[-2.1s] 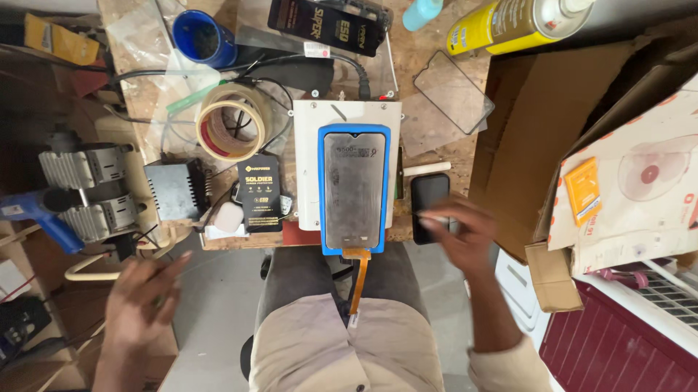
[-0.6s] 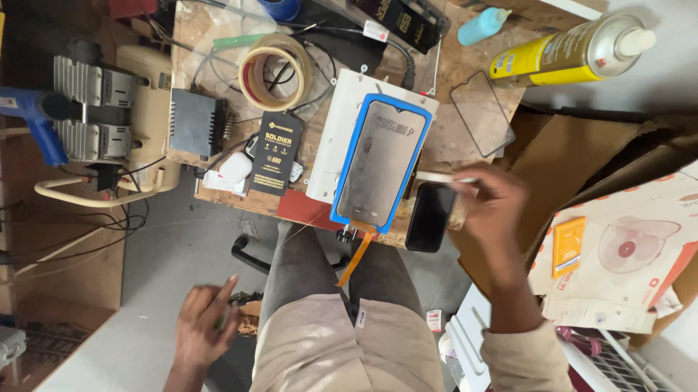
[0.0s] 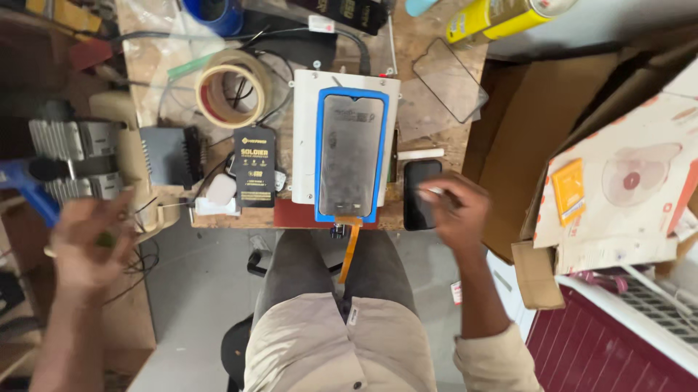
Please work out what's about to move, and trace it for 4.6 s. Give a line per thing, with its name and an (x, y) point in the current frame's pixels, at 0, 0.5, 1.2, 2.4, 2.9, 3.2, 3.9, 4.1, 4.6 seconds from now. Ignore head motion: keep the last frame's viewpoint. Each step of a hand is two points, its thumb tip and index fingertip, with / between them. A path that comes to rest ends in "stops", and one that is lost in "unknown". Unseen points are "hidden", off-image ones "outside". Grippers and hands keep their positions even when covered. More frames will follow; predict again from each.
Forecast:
wire spool with green and orange label: (105, 238) hidden hidden (239, 210) hidden hidden hidden (252, 203) (259, 183)
small white wire handle: (433, 195) (416, 211) (405, 221) (451, 325) (367, 314) (361, 294) (457, 258) (455, 254) (417, 254)
left hand: (131, 216)/(129, 208) (130, 192)/(144, 172) (146, 213)/(160, 191) (252, 204)/(272, 185) (205, 181)/(205, 183) (140, 143)/(145, 137) (247, 220)/(248, 211) (243, 192)/(238, 189) (253, 188)/(248, 169)
right hand: (431, 196)/(433, 191) (416, 213)/(417, 208) (401, 223)/(403, 217) (440, 323)/(448, 325) (355, 316)/(361, 314) (349, 290)/(354, 291) (455, 251)/(455, 247) (450, 248)/(453, 243) (412, 253)/(414, 248)

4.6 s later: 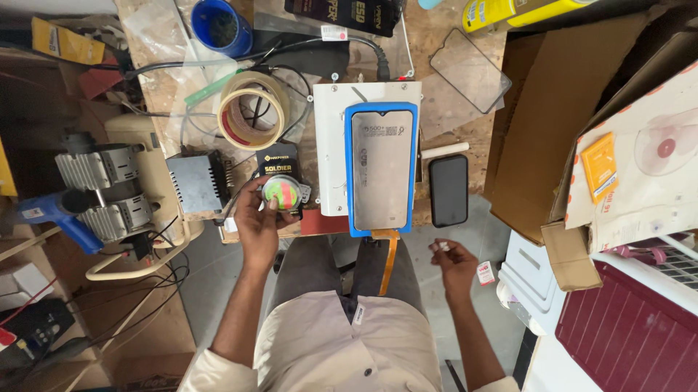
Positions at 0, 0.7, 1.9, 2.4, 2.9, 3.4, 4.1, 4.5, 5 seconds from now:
wire spool with green and orange label: (280, 194) (271, 208) (324, 39) outside outside hidden hidden hidden hidden
small white wire handle: (441, 247) (392, 294) (519, 223) (514, 217) (509, 218) (500, 214) (452, 189) (470, 221) (450, 186)
left hand: (275, 200)/(268, 181) (272, 218)/(257, 186) outside/(331, 10) outside (348, 4)/(343, 0) (322, 37)/(310, 23) (172, 46)/(162, 57) (205, 99)/(188, 112) (184, 206)/(187, 207)
right hand: (436, 247)/(438, 241) (388, 298)/(386, 291) (506, 218)/(517, 205) (505, 211)/(512, 196) (500, 212)/(504, 196) (491, 211)/(492, 196) (456, 187)/(444, 172) (457, 221)/(457, 210) (442, 191)/(445, 185)

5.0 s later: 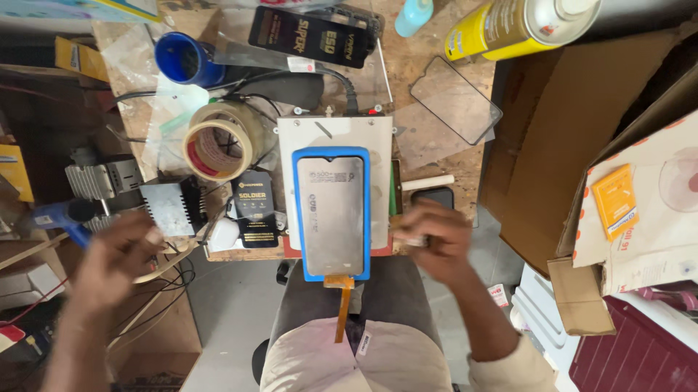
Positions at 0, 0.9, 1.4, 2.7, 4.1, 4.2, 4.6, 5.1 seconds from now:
small white wire handle: (414, 238) (474, 270) (477, 311) (403, 212) (432, 268) (413, 259) (482, 305) (528, 237)
left hand: (156, 237)/(161, 236) (232, 303)/(242, 275) (252, 295)/(263, 266) (133, 168)/(121, 169) (190, 275)/(194, 262) (181, 281)/(184, 269) (235, 308)/(235, 287) (251, 330)/(253, 294)
right hand: (407, 243)/(408, 238) (468, 275)/(469, 271) (468, 317)/(469, 312) (411, 213)/(403, 205) (422, 269)/(429, 269) (409, 268)/(412, 267) (470, 303)/(475, 304) (521, 238)/(524, 237)

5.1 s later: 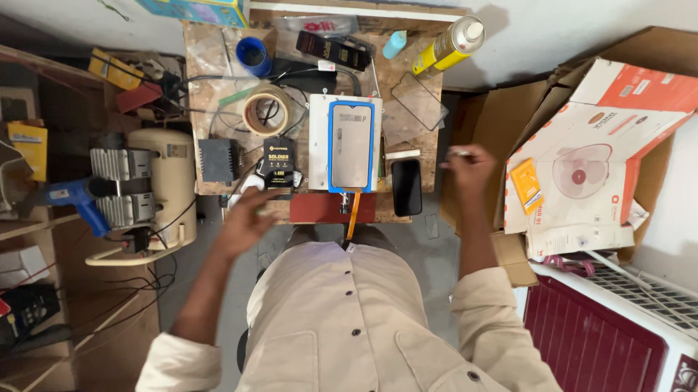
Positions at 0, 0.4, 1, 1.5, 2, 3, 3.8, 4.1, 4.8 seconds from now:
wire spool with green and orange label: hidden hidden hidden hidden (247, 173) (293, 78) (311, 40) (302, 44) (242, 63)
small white wire handle: (458, 152) (417, 163) (417, 199) (417, 224) (389, 254) (465, 170) (451, 174) (446, 175) (413, 164)
left hand: (276, 219)/(279, 194) (251, 258)/(257, 235) (276, 254)/(283, 229) (249, 232)/(246, 226) (229, 167)/(230, 166) (288, 75)/(295, 58) (332, 43)/(317, 43) (322, 48)/(310, 50) (260, 65)/(251, 68)
right hand: (454, 155)/(456, 153) (410, 169)/(409, 161) (457, 207)/(462, 211) (415, 227)/(413, 223) (389, 259)/(379, 253) (455, 173)/(453, 155) (441, 173)/(439, 158) (436, 173)/(433, 161) (407, 167)/(398, 153)

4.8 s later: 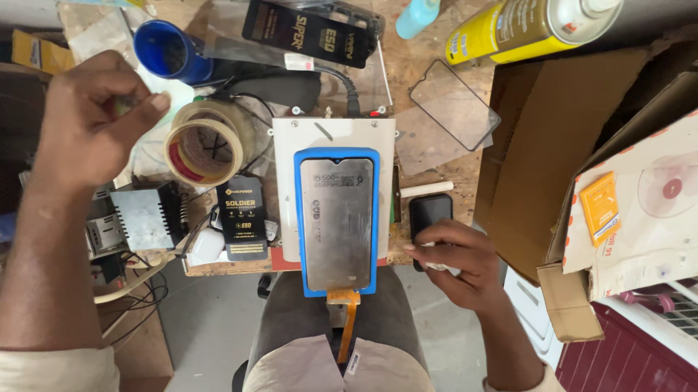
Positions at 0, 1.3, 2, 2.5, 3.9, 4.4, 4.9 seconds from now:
wire spool with green and orange label: (122, 107) hidden hidden hidden (265, 267) (266, 267) hidden
small white wire handle: (436, 266) (431, 267) (397, 253) (404, 258) (388, 279) (385, 263) hidden
black Soldier screen protector card: (243, 218) (243, 218) (243, 218) (243, 218) (243, 218) (243, 218) (244, 279)
left hand: (161, 103)/(146, 110) (169, 336)/(178, 300) (153, 314)/(161, 293) (190, 383)/(197, 349) (260, 271)/(256, 268) (264, 266)/(255, 270) (254, 239)/(258, 231)
right hand: (425, 263)/(410, 249) (413, 274)/(410, 271) (391, 264)/(382, 259) (395, 267)/(389, 264) (381, 279)/(383, 272) (381, 265)/(383, 256) (380, 256)/(384, 245)

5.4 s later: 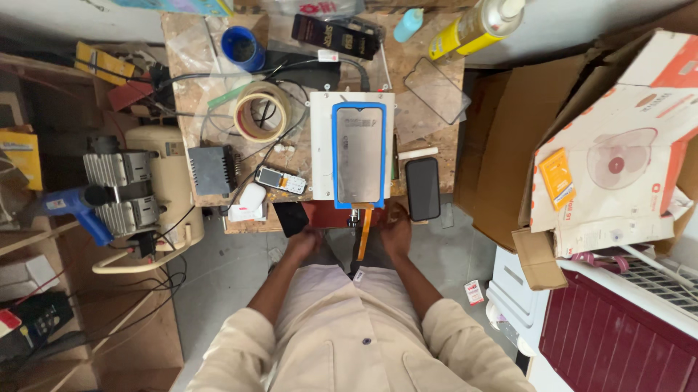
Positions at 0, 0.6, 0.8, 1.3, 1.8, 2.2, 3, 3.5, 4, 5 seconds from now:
phone display panel with orange flex cable: (359, 155) (356, 154) (357, 148) (355, 149) (353, 150) (352, 147) (362, 148) (389, 158) (424, 130) (258, 207)
black Soldier screen protector card: (291, 218) (305, 207) (305, 207) (305, 207) (305, 207) (305, 207) (305, 207) (305, 207) (305, 207) hidden
left hand: (323, 233)/(324, 235) (326, 149)/(389, 117) (324, 140)/(384, 118) (334, 133)/(377, 117) (336, 132)/(376, 114) (332, 136)/(370, 113) (336, 156)/(374, 110) (366, 169)/(390, 131) (421, 159)/(433, 105) (171, 250)/(302, 181)
right hand: (380, 214)/(395, 202) (332, 197)/(383, 151) (337, 190)/(386, 145) (344, 194)/(384, 147) (348, 196)/(384, 146) (352, 198)/(383, 145) (368, 202)/(388, 151) (397, 197)/(410, 145) (462, 204)/(487, 167) (373, 195)/(381, 168)

